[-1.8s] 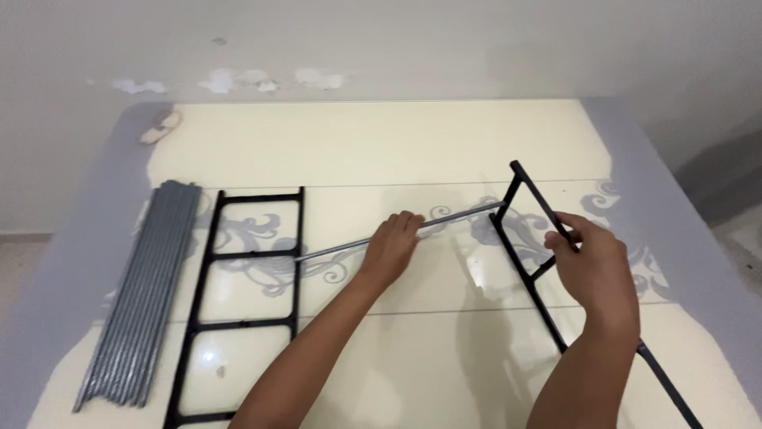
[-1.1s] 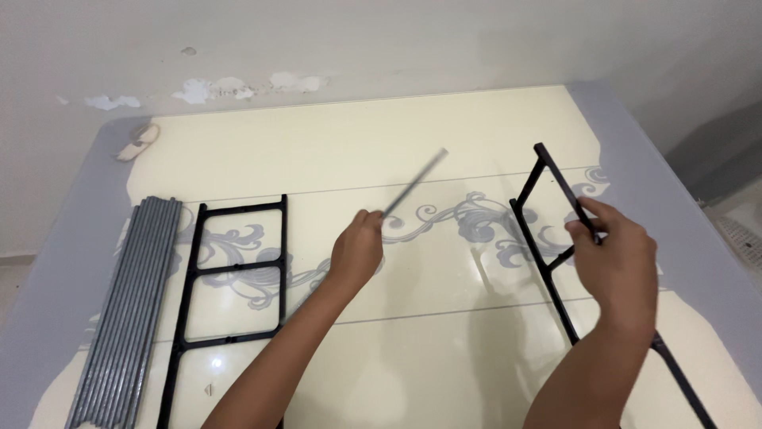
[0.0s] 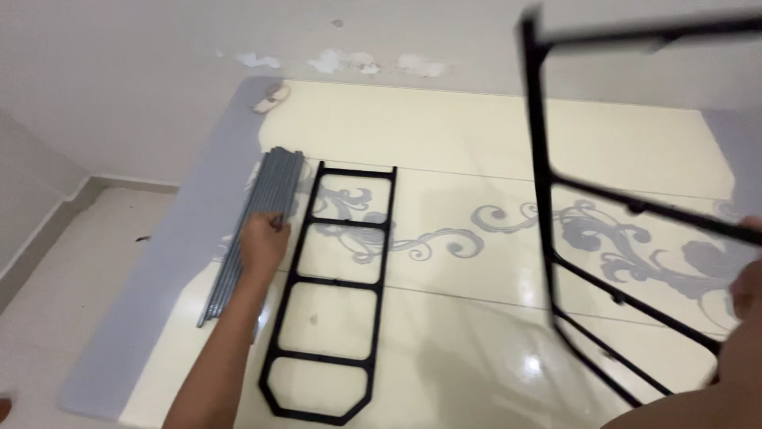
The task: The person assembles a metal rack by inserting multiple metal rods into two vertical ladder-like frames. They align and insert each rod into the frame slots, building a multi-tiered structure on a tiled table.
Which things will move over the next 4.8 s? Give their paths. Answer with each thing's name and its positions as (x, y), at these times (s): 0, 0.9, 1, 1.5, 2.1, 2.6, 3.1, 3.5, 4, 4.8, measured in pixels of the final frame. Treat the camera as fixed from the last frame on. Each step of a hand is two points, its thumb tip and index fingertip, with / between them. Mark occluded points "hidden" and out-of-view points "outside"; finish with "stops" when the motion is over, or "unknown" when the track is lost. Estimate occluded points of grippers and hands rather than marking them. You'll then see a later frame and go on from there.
black ladder-like side frame: (643, 226) (325, 284) (322, 283) (327, 283) (327, 283) (327, 283) (326, 284) (378, 294) (458, 298) (625, 329)
black ladder-like side frame: (336, 282) (336, 282) (336, 282) (336, 282) (336, 282) (336, 282) (336, 282) (336, 282) (364, 290) (382, 292)
left hand: (287, 224)/(279, 215) (280, 225)/(272, 219) (281, 226)/(277, 222) (362, 248)/(356, 230) (474, 276)/(454, 232) (461, 279)/(449, 265) (382, 294)/(372, 275) (431, 288)/(423, 278) (463, 280)/(458, 262) (382, 297)/(382, 288)
right hand: (727, 224)/(738, 206) (378, 216)/(372, 224) (368, 217)/(370, 227) (407, 237)/(409, 226) (542, 286)/(579, 257) (541, 281)/(554, 293) (531, 293)/(541, 295) (490, 304)/(477, 307) (509, 303)/(491, 286) (679, 350)/(680, 341)

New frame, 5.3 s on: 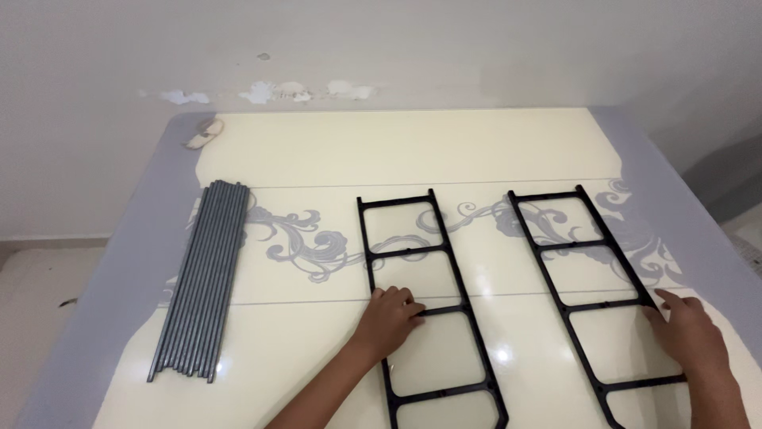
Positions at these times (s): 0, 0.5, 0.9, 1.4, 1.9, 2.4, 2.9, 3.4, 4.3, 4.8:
gray metal rod: (232, 278) (232, 278) (231, 278) (240, 279) (259, 276) (388, 218) (438, 175) (488, 150) (409, 115) (400, 108)
left hand: (423, 322)/(422, 310) (311, 270)/(306, 251) (254, 285)/(238, 271) (253, 286)/(239, 280) (258, 282)/(252, 278) (383, 233)/(388, 228) (389, 221)/(380, 207) (383, 241)/(372, 220) (382, 242)/(378, 221) (383, 239)/(379, 219)
right hand: (644, 308)/(660, 293) (528, 271)/(535, 248) (441, 237)/(443, 218) (438, 210)/(439, 189) (451, 224)/(446, 206) (420, 261)/(411, 240) (451, 204)/(433, 224) (475, 174)/(451, 204) (399, 150)/(396, 177) (392, 147)/(391, 174)

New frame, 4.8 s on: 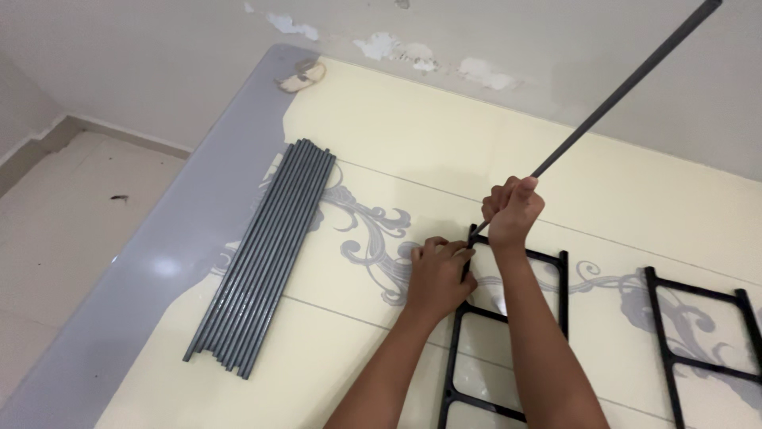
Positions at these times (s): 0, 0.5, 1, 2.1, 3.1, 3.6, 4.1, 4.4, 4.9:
gray metal rod: hidden hidden hidden (311, 263) (477, 249) (639, 277) outside (732, 204) (689, 196)
gray metal rod: hidden hidden hidden (324, 269) (353, 277) stops
left hand: (468, 280)/(470, 254) (467, 281)/(469, 256) (469, 280)/(469, 258) (361, 229)/(349, 217) (473, 218)/(470, 206) (559, 279)/(557, 271) (515, 311)/(520, 282) stops
right hand: (536, 182)/(512, 210) (540, 186)/(513, 212) (503, 253)/(534, 223) (601, 276)/(601, 264) (523, 318)/(500, 302) (648, 280)/(613, 323) outside/(712, 299) (722, 215)/(652, 233) (691, 205)/(631, 228)

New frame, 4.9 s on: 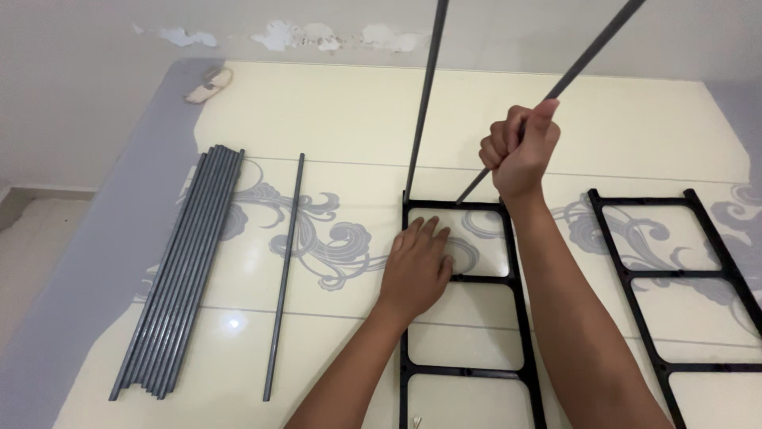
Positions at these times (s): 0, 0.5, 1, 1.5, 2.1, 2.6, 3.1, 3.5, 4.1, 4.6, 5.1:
gray metal rod: (550, 98) (549, 91) (532, 91) (519, 79) (518, 82) (518, 94) stops
gray metal rod: (286, 267) (286, 267) (286, 267) (286, 267) (286, 267) (286, 267) (287, 257) (298, 226) (510, 130) (709, 95) (611, 104)
left hand: (448, 259)/(445, 230) (449, 260)/(445, 231) (450, 262)/(446, 232) (451, 262)/(447, 233) (448, 263)/(447, 235) (341, 208)/(333, 190) (291, 233)/(283, 233) (289, 182)/(290, 179) (387, 198)/(394, 204) (481, 302)/(481, 285) (482, 297)/(482, 284)
right hand: (560, 108)/(524, 149) (552, 106)/(517, 151) (536, 100)/(501, 137) (514, 105)/(490, 140) (530, 96)/(499, 146) (594, 93)/(576, 49) (359, 253)/(360, 240) (337, 276)/(341, 260) (524, 143)/(522, 195) (688, 119)/(619, 158) (607, 120)/(568, 162)

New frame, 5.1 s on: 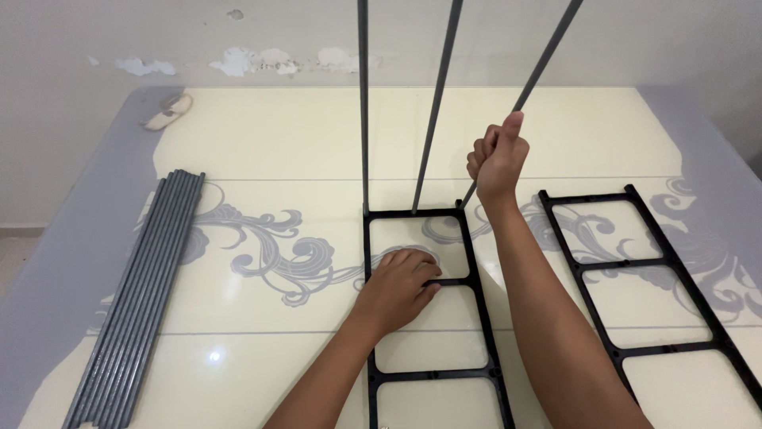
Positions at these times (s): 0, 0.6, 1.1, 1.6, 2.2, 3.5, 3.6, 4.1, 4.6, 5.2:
black ladder-like side frame: (664, 346) (664, 346) (664, 346) (664, 346) (664, 346) (646, 379) (654, 391) outside outside outside
black ladder-like side frame: (432, 368) (432, 368) (432, 368) (432, 368) (432, 368) (307, 407) (285, 414) (237, 421) outside (237, 418)
gray metal rod: (364, 99) (364, 99) (364, 99) (364, 99) (364, 99) (394, 107) (417, 133) (424, 218) (430, 212) (419, 203)
gray metal rod: (437, 100) (437, 100) (437, 100) (437, 100) (437, 100) (448, 140) (455, 171) (417, 250) (422, 242) (409, 231)
gray metal rod: (522, 101) (509, 101) (507, 101) (511, 101) (511, 101) (504, 185) (495, 215) (417, 287) (417, 280) (411, 274)
left hand: (438, 288)/(437, 276) (437, 287)/(437, 274) (436, 288)/(435, 275) (437, 290)/(436, 277) (426, 285)/(425, 280) (273, 258)/(262, 247) (261, 256)/(250, 248) (246, 254)/(251, 248) (253, 241)/(251, 232) (477, 286)/(473, 279)
right hand: (526, 117)/(503, 157) (515, 119)/(495, 160) (513, 122)/(494, 162) (551, 117)/(477, 127) outside (709, 340)/(691, 309) (715, 341)/(695, 302) (709, 381)/(691, 337) (673, 399)/(654, 352) (645, 391)/(638, 335)

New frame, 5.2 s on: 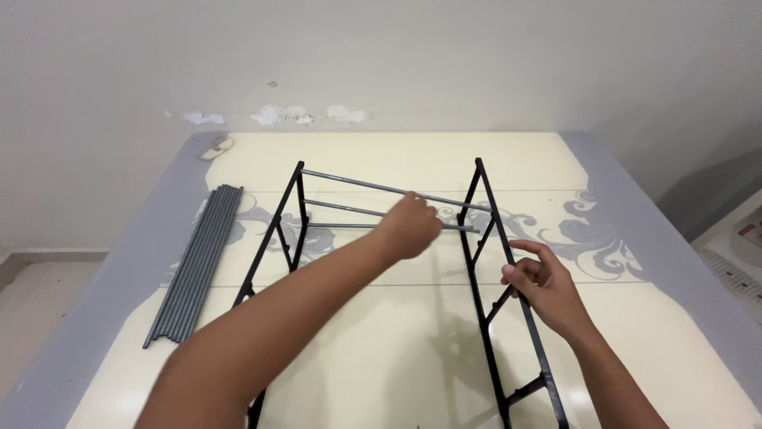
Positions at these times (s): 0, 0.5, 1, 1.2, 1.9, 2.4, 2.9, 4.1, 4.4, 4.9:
black ladder-like side frame: (502, 298) (510, 299) (440, 302) (442, 300) (441, 300) (441, 298) (528, 301) stops
black ladder-like side frame: (268, 304) (268, 304) (272, 285) (283, 278) (284, 264) (288, 251) (288, 240) stops
left hand: (422, 233)/(420, 230) (461, 249)/(461, 246) (453, 241)/(457, 232) (452, 241)/(454, 237) (450, 240)/(452, 234) (449, 238)/(452, 233) (448, 239)/(460, 220) (440, 229)/(449, 223) (442, 227)/(449, 223) (443, 225)/(447, 214)
right hand: (506, 268)/(509, 245) (523, 224)/(513, 227) (471, 215)/(473, 214) (464, 220)/(465, 214) (445, 215)/(454, 213) (459, 211)/(463, 212) (478, 210)/(481, 215) (476, 210)/(474, 208) stops

